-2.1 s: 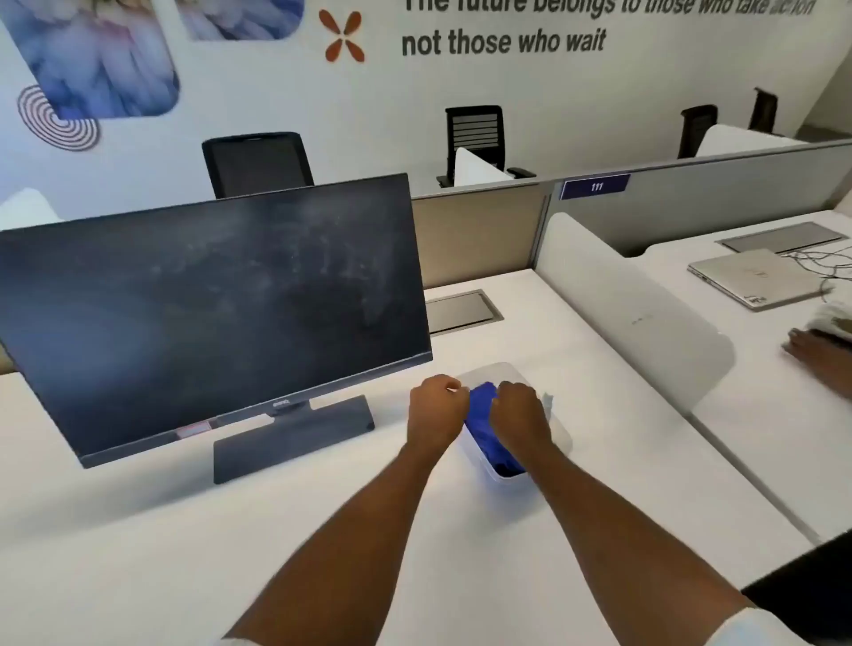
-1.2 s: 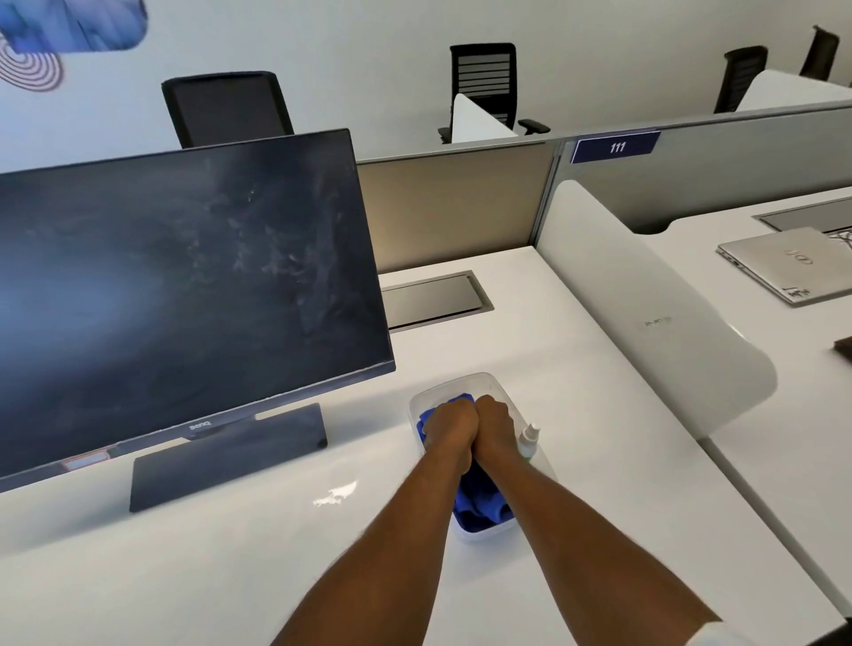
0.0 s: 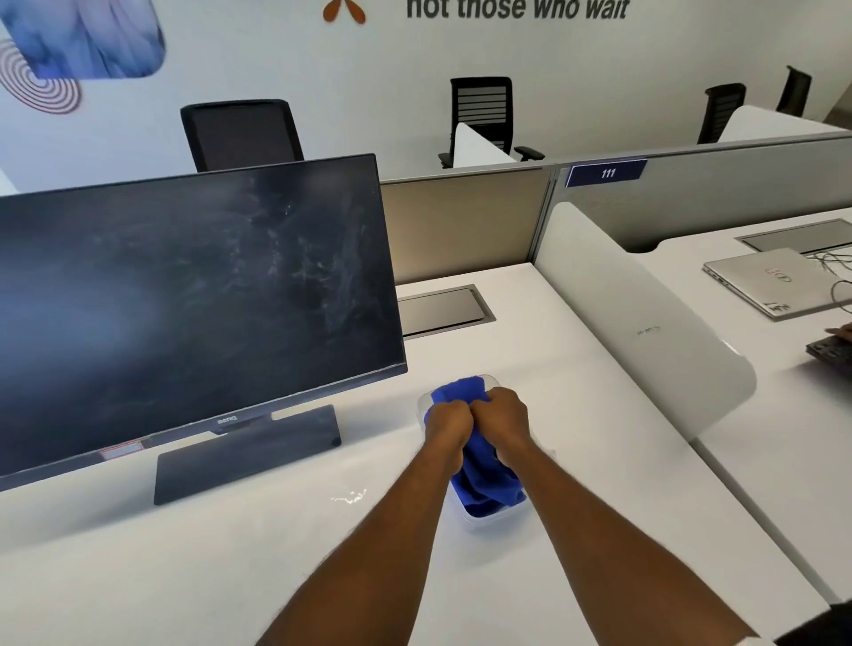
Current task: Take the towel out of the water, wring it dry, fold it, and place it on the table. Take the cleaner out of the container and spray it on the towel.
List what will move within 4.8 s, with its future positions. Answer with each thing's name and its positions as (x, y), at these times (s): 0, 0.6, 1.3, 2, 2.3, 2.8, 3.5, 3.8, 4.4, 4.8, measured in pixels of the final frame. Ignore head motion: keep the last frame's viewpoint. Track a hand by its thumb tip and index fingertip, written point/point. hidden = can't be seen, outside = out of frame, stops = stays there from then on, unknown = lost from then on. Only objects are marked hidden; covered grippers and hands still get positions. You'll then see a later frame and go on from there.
blue towel: (477, 450) (483, 434) (395, 432) (322, 528) (336, 530) (336, 547) (324, 563) (324, 560) (336, 544) (336, 544)
left hand: (464, 417)/(475, 413) (481, 388)/(477, 399) (392, 370)/(391, 375) (309, 479)/(313, 484) (317, 490)/(327, 482) (323, 499)/(309, 486) (334, 557)/(310, 489) (338, 572)/(304, 493) (375, 453)/(352, 415) (455, 425)/(457, 405)
right hand: (477, 410)/(476, 412) (488, 383)/(479, 384) (400, 361)/(404, 368) (336, 475)/(340, 474) (344, 476)/(360, 479) (336, 509)/(362, 500) (317, 551)/(330, 480) (315, 556)/(332, 483) (385, 431)/(394, 417) (478, 431)/(485, 422)

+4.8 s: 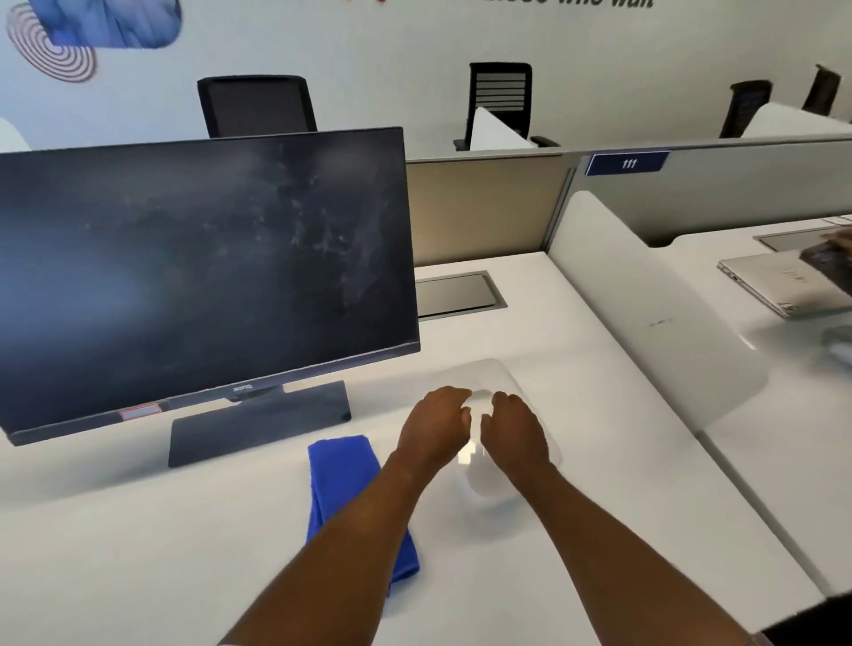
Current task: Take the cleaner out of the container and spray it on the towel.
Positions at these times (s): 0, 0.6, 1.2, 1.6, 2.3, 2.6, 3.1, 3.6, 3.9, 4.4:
small white spray bottle: hidden hidden (492, 402) (482, 417) (421, 363) (383, 366) (390, 428) (385, 412) (375, 396) (375, 400)
left hand: (465, 404)/(468, 386) (481, 421)/(484, 420) (487, 404)/(482, 392) (467, 392)/(480, 369) (435, 356)/(434, 351) (390, 369)/(391, 352) (395, 419)/(399, 418) (385, 406)/(395, 408) (380, 385)/(391, 385) (373, 387)/(374, 374)
right hand: (487, 412)/(494, 404) (497, 422)/(494, 415) (481, 424)/(486, 411) (480, 409)/(474, 408) (435, 367)/(419, 373) (378, 389)/(391, 379) (387, 433)/(388, 441) (374, 420)/(392, 407) (358, 394)/(381, 358) (354, 399)/(380, 376)

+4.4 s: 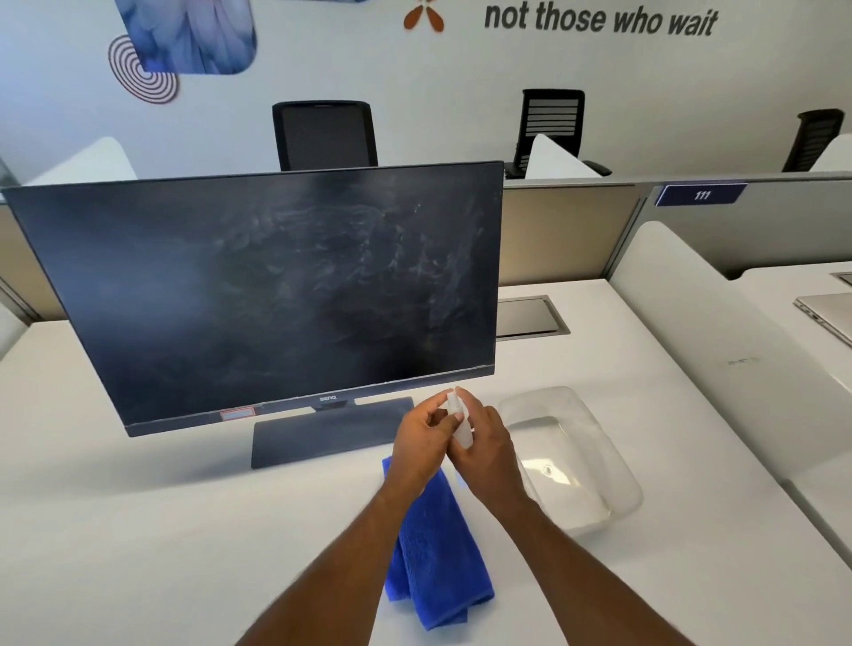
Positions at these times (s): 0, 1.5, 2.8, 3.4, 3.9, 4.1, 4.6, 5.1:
small white spray bottle: (458, 421) (443, 477) (441, 468) (450, 478) (432, 480) (433, 488) (458, 448) (463, 447)
left hand: (456, 408)/(455, 394) (424, 488)/(409, 459) (436, 540)/(388, 463) (432, 545)/(383, 469) (434, 546)/(382, 468) (433, 548)/(382, 467) (436, 507)/(398, 452) (453, 469)/(450, 448)
right hand: (445, 419)/(460, 397) (427, 484)/(427, 444) (434, 468)/(431, 439) (442, 486)/(442, 456) (426, 486)/(423, 457) (429, 492)/(424, 466) (451, 472)/(461, 414) (453, 446)/(462, 427)

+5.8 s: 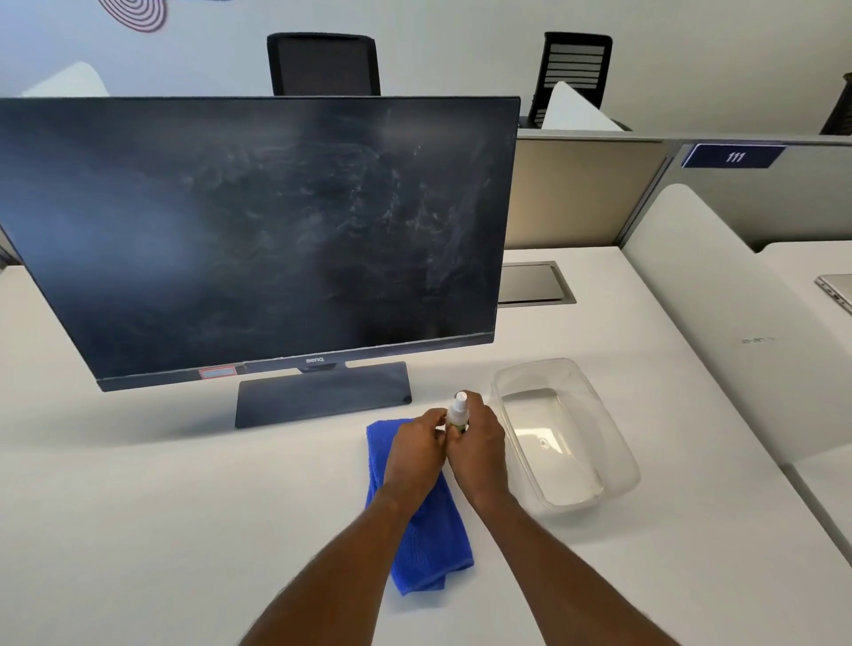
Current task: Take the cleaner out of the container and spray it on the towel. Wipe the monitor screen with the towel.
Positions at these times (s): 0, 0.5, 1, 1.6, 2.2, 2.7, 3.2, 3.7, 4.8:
blue towel: (426, 513) (411, 505) (389, 503) (316, 424) (174, 294) (93, 117) outside outside (217, 157)
left hand: (445, 428)/(455, 424) (395, 435)/(379, 408) (375, 449)/(383, 459) (313, 364)/(328, 370) (116, 226)/(135, 262) outside outside outside outside
right hand: (449, 415)/(458, 396) (438, 460)/(463, 450) (390, 454)/(392, 463) (315, 403)/(326, 379) (235, 275)/(242, 239) (156, 198)/(159, 121) (8, 188)/outside (60, 192)/(22, 135) (246, 210)/(255, 157)

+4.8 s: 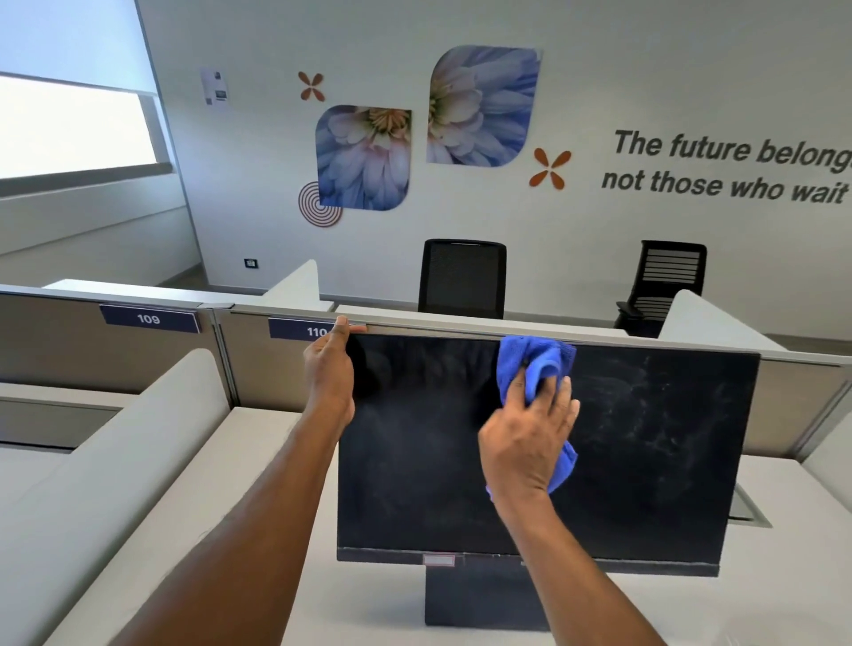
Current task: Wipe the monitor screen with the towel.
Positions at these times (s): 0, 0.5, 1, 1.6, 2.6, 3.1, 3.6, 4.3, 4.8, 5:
blue towel: (538, 393) (493, 390) (576, 395) (650, 398) (680, 406) (742, 417) (705, 510) (694, 549) (718, 473) (694, 435)
left hand: (342, 314)/(369, 328) (447, 328)/(446, 346) (481, 327)/(479, 353) (506, 327)/(498, 359) (593, 335)/(586, 356) (605, 328)/(599, 361) (611, 327)/(599, 363) stops
right hand: (515, 419)/(527, 379) (480, 417)/(476, 363) (558, 421)/(561, 378) (626, 417)/(643, 376) (657, 426)/(667, 380) (721, 424)/(745, 383) (673, 523)/(697, 476) (664, 582)/(684, 532) (691, 483)/(703, 440) (662, 447)/(674, 406)

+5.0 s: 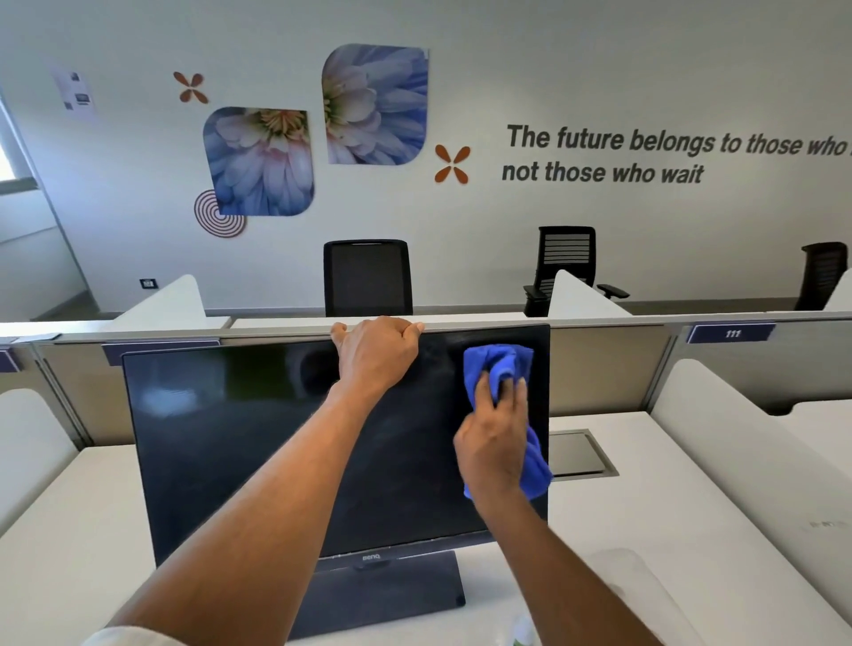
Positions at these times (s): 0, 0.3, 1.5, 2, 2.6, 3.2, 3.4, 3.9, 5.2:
blue towel: (503, 406) (436, 438) (449, 430) (401, 434) (311, 459) (359, 441) (258, 463) (284, 453) (196, 434)
left hand: (414, 317)/(401, 354) (415, 317)/(397, 356) (215, 326)/(220, 358) (216, 325)/(225, 360) (214, 325)/(224, 363) (214, 331)/(221, 356) (153, 329)/(146, 324) (108, 346)/(135, 385) (118, 342)/(145, 381)
right hand: (478, 422)/(486, 382) (412, 461)/(404, 411) (428, 444)/(445, 406) (386, 451)/(401, 410) (292, 478)/(290, 435) (340, 456)/(353, 412) (232, 492)/(221, 444) (261, 475)/(281, 427) (150, 446)/(146, 415)

